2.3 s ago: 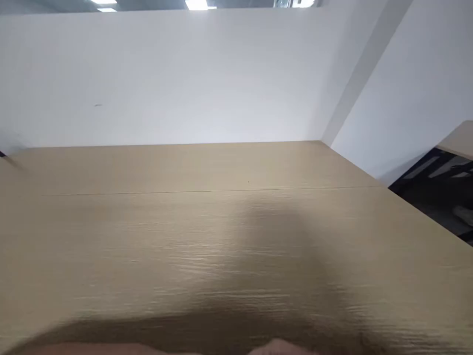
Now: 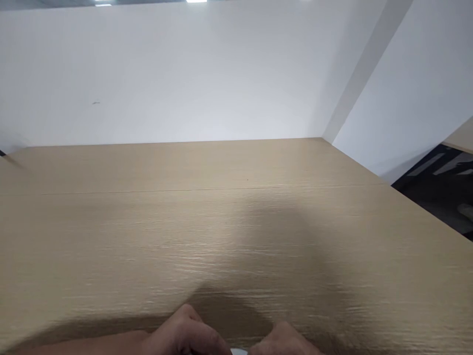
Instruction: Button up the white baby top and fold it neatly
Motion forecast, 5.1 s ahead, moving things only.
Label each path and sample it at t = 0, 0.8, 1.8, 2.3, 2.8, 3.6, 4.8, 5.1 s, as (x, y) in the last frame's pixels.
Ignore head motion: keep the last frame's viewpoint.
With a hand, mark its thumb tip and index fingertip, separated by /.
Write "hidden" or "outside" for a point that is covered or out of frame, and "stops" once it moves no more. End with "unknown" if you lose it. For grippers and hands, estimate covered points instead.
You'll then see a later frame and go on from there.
white patterned baby top: hidden (247, 307) (254, 329) (222, 319) (235, 260) (230, 259) (227, 267) (225, 265)

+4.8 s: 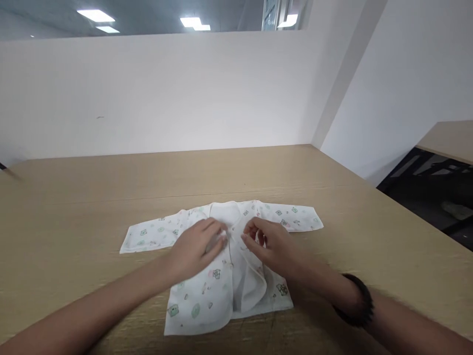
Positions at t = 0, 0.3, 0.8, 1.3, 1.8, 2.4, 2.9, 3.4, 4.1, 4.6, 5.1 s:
left hand: (225, 238)/(230, 235) (222, 226)/(219, 232) (228, 216)/(222, 217) (224, 225)/(224, 215) (224, 222)/(221, 213) (221, 225)/(224, 222) (222, 220)/(220, 220) (221, 224)/(223, 222) (224, 221)/(223, 217) stops
right hand: (244, 239)/(246, 239) (232, 231)/(237, 235) (229, 217)/(231, 223) (231, 224)/(229, 228) (229, 226)/(227, 226) (231, 223)/(230, 229) (230, 222)/(228, 224) (231, 224)/(230, 227) (231, 220)/(228, 225) (229, 222)/(227, 222) (233, 224)/(230, 224)

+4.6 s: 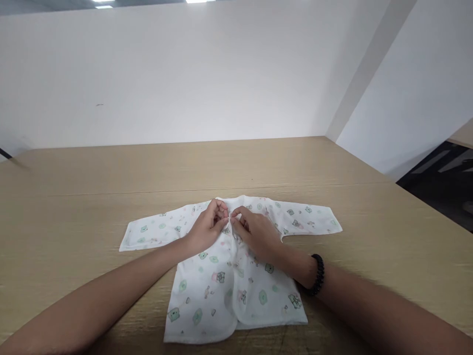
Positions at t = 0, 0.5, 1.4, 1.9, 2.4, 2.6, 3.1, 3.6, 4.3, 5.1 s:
left hand: (229, 218)/(227, 214) (231, 219)/(227, 215) (230, 219)/(227, 215) (230, 218)/(227, 217) (234, 221)/(230, 221) (232, 219)/(227, 222) (228, 223)/(227, 223) (228, 236)/(236, 223) (227, 248)/(232, 253) (230, 244)/(225, 252)
right hand: (235, 222)/(233, 222) (239, 224)/(236, 224) (236, 224)/(231, 224) (236, 223)/(234, 225) (236, 224)/(237, 227) (237, 224)/(238, 227) (239, 220)/(236, 224) (236, 253)/(235, 242) (231, 266)/(248, 261) (244, 247)/(245, 250)

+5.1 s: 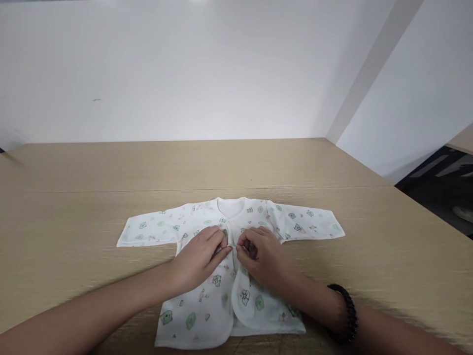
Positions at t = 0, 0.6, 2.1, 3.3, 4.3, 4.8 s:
right hand: (243, 250)/(244, 253) (241, 247)/(240, 251) (242, 245)/(237, 244) (248, 244)/(244, 239) (241, 239)/(242, 245) (239, 244)/(235, 249)

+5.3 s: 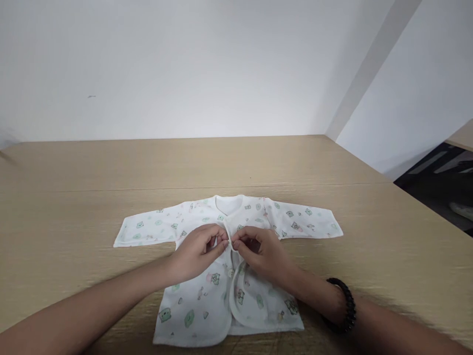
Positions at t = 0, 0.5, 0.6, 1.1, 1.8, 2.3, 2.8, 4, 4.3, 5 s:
left hand: (227, 241)/(223, 249) (229, 245)/(224, 251) (230, 247)/(225, 251) (227, 246)/(222, 253) (226, 247)/(220, 254) (226, 248)/(225, 250) (225, 253)/(229, 245) (222, 281)/(223, 284) (222, 280)/(222, 287) (231, 273)/(223, 283)
right hand: (237, 245)/(232, 248) (236, 250)/(236, 250) (236, 251)/(236, 252) (236, 249)/(236, 253) (236, 249)/(236, 252) (238, 244)/(234, 250) (236, 279)/(230, 262) (245, 272)/(241, 271) (242, 278)/(243, 282) (240, 280)/(240, 286)

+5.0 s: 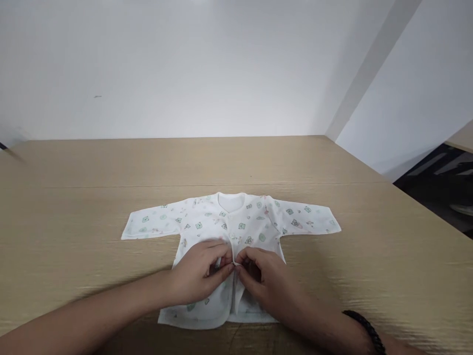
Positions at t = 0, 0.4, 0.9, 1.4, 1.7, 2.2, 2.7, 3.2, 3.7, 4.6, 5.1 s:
white patterned baby top: (231, 252) (231, 251) (230, 251) (230, 250) (230, 251) (231, 251) (230, 252) (230, 254) (233, 252) (232, 184) (233, 247)
left hand: (232, 263)/(225, 272) (230, 264)/(225, 270) (230, 261)/(227, 268) (231, 262)/(227, 270) (225, 264)/(224, 267) (226, 274)/(245, 251) (222, 274)/(245, 242) (196, 219)/(197, 197) (186, 213)/(182, 207) (153, 202)/(159, 200) (154, 248)/(181, 229)
right hand: (241, 270)/(241, 276) (240, 267)/(239, 275) (240, 265)/(239, 275) (239, 269)/(242, 275) (241, 267)/(242, 273) (224, 351)/(241, 315) (246, 328)/(254, 341) (283, 213)/(281, 201) (298, 215)/(286, 208) (304, 206)/(292, 201) (313, 240)/(330, 259)

